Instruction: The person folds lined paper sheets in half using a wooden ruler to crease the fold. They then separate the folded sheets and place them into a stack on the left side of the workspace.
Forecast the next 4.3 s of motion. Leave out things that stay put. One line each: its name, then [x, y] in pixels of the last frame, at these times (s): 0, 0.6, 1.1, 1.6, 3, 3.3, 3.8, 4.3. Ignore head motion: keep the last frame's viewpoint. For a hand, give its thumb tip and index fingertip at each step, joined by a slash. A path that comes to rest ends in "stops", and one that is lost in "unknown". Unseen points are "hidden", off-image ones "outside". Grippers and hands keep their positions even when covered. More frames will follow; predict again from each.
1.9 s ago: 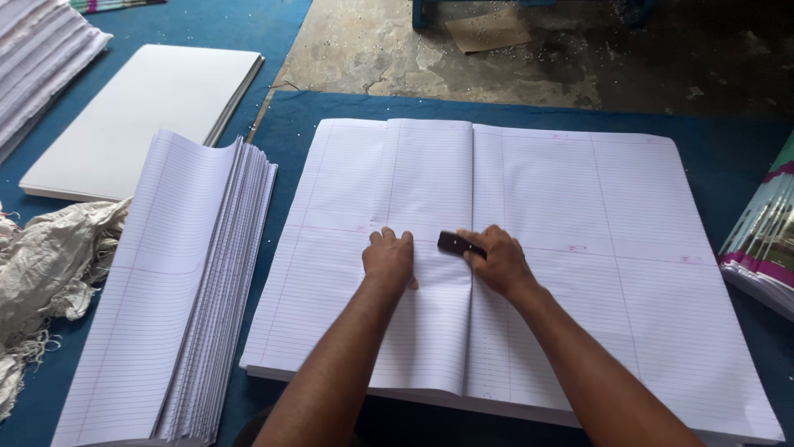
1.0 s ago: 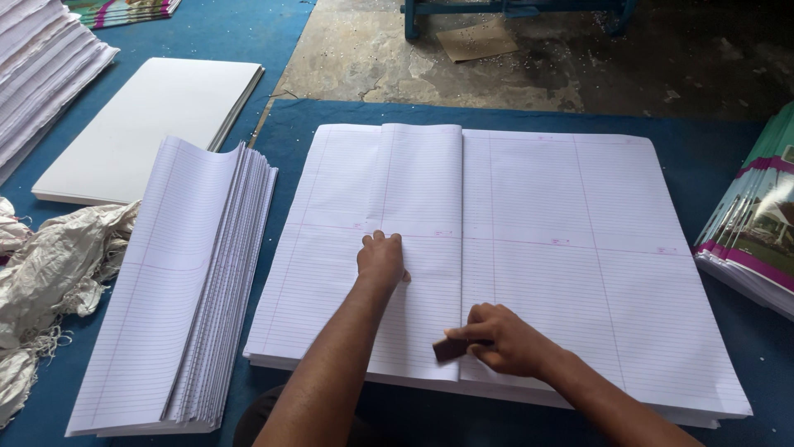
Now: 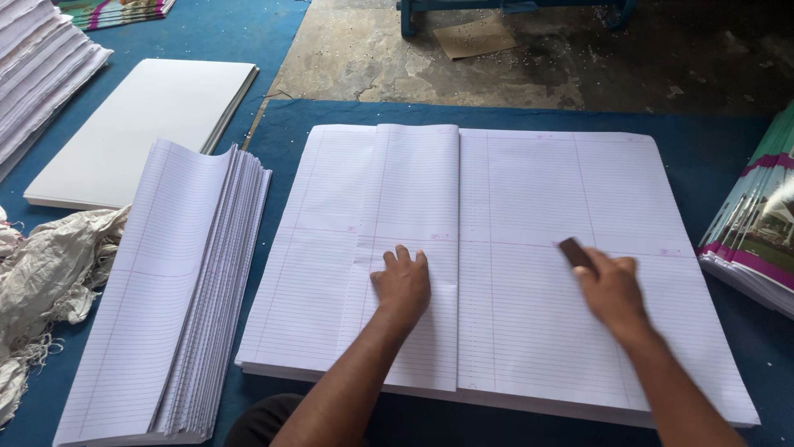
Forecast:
dark wooden ruler: [583, 263] [730, 310] [736, 329] [744, 358] stops
folded bunch of lined sheets: [412, 251] [408, 248] [401, 246] [449, 223] [446, 253] [400, 234] [267, 221] [168, 247]
left hand: [416, 277]/[416, 252] [462, 289]/[422, 249] [442, 260]/[426, 229] [465, 211]/[453, 193] [406, 282]/[394, 248] [356, 261]/[347, 223] [231, 246]/[218, 209] [129, 282]/[122, 246]
right hand: [579, 272]/[592, 251] [733, 308]/[737, 294] [729, 323]/[743, 320] [576, 268]/[588, 263] [476, 293]/[488, 266] [424, 274]/[441, 244] [285, 263]/[312, 228] [181, 304]/[207, 253]

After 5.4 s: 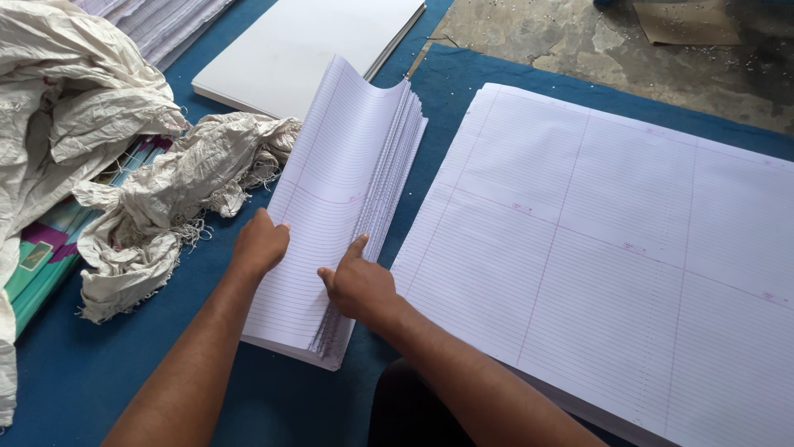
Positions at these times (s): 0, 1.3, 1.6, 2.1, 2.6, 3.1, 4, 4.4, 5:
folded bunch of lined sheets: [320, 211] [369, 208] [369, 208] [369, 208] [369, 208] [369, 208] [369, 208] [369, 208] hidden
bunch of large unfolded lined sheets: [680, 269] [680, 269] [680, 269] [680, 269] [680, 269] [680, 269] [683, 288] [694, 290] [716, 292]
left hand: [287, 225]/[267, 221] [584, 261]/[582, 245] [655, 307]/[652, 293] [750, 380]/[751, 364] outside outside outside outside outside
right hand: [321, 268]/[369, 238] [631, 290]/[633, 267] [706, 327]/[705, 311] outside outside outside outside outside outside

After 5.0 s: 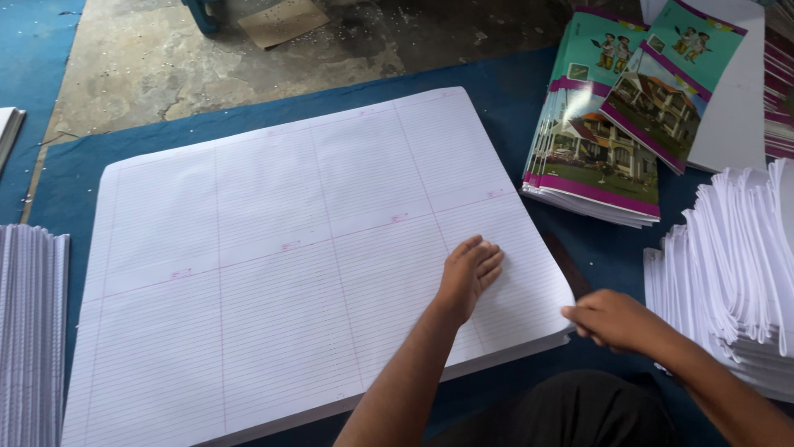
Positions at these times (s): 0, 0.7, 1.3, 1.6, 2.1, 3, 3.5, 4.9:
left hand: [482, 246]/[479, 241] [453, 213]/[461, 217] [429, 200]/[442, 201] [441, 200]/[447, 203] [484, 205]/[456, 198] [486, 220]/[467, 191] [492, 208]/[483, 205] [489, 208]/[486, 208]
right hand: [563, 311]/[587, 336] [535, 339]/[552, 345] [541, 338]/[569, 342] [545, 342]/[573, 343] [542, 343]/[567, 345] [540, 341]/[563, 345] stops

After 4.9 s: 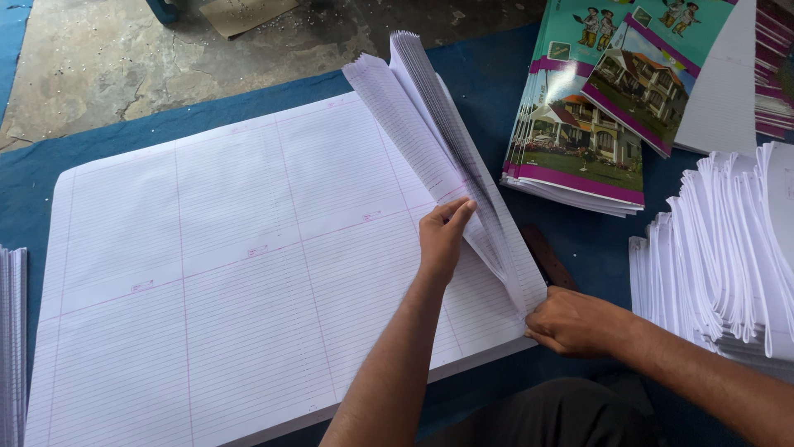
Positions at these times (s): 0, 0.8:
right hand: [526, 339]/[547, 342] [510, 260]/[546, 278]

